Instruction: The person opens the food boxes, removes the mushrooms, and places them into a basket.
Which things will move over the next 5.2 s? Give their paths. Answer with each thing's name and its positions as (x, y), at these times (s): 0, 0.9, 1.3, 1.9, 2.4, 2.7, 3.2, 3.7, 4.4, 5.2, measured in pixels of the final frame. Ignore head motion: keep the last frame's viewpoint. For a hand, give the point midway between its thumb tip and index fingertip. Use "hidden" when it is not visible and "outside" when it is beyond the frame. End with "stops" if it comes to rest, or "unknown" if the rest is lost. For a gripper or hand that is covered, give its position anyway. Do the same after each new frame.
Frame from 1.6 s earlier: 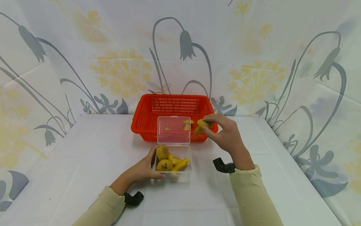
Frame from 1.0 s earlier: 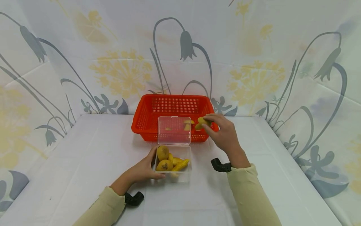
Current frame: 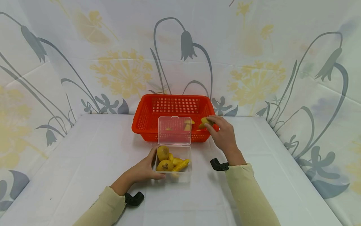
yellow mushroom: (204, 122) (203, 127) (203, 127) (200, 124) (195, 126) stops
right hand: (207, 121) (208, 123) (207, 123) (203, 130) (199, 132) (195, 134) (188, 140) (180, 147) (171, 158) (165, 166)

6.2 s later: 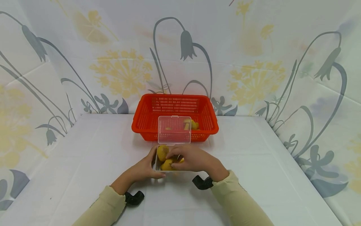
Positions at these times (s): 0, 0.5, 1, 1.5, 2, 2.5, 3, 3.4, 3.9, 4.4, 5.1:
yellow mushroom: (168, 165) (172, 163) (177, 158) (183, 149) (188, 138) (194, 126) (197, 121) (200, 118) (201, 119) (203, 120) (199, 126)
right hand: (170, 164) (176, 159) (182, 153) (189, 146) (196, 136) (204, 126) (206, 121) (208, 118) (208, 118) (207, 119) (205, 124)

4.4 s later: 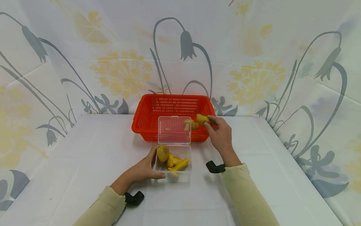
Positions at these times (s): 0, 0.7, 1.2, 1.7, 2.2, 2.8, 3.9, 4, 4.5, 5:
yellow mushroom: (202, 120) (199, 126) stops
right hand: (207, 119) (205, 124) (201, 125) (197, 128) (189, 133) (182, 139) (168, 151) (167, 151) (164, 154) (164, 157)

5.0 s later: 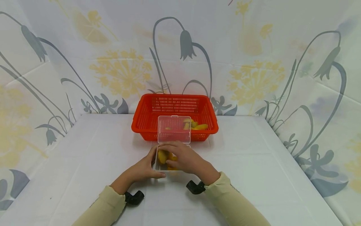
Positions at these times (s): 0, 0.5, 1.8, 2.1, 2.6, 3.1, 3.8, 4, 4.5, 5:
yellow mushroom with brownish cap: (162, 156) (164, 156) (169, 151) (172, 146) (176, 137) (183, 129) (191, 119) (194, 116) (198, 114) (199, 115)
right hand: (164, 156) (164, 157) (172, 150) (176, 146) (182, 137) (189, 129) (199, 120) (202, 117) (205, 115) (206, 115)

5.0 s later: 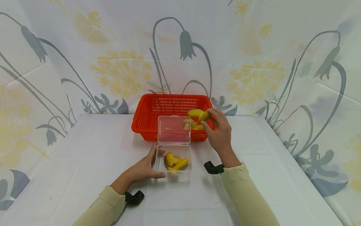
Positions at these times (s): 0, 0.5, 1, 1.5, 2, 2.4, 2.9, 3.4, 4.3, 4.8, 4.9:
yellow mushroom with brownish cap: (199, 115) (196, 119) (193, 122) (190, 124) (174, 124) stops
right hand: (206, 115) (201, 119) (198, 121) (198, 123) (196, 125) (191, 127) (186, 133) (181, 144) (177, 161) (176, 168) (176, 168)

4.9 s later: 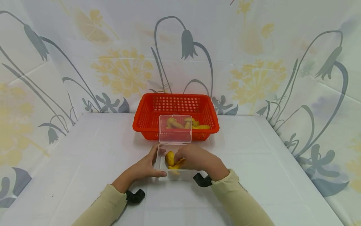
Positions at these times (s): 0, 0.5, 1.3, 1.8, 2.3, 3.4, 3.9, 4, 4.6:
yellow mushroom: (177, 165) (176, 166) (172, 160) (172, 149) (176, 138) (192, 119) (197, 116) (197, 116) (200, 117)
right hand: (177, 167) (178, 167) (175, 160) (178, 150) (181, 140) (196, 121) (201, 119) (202, 118) (204, 119)

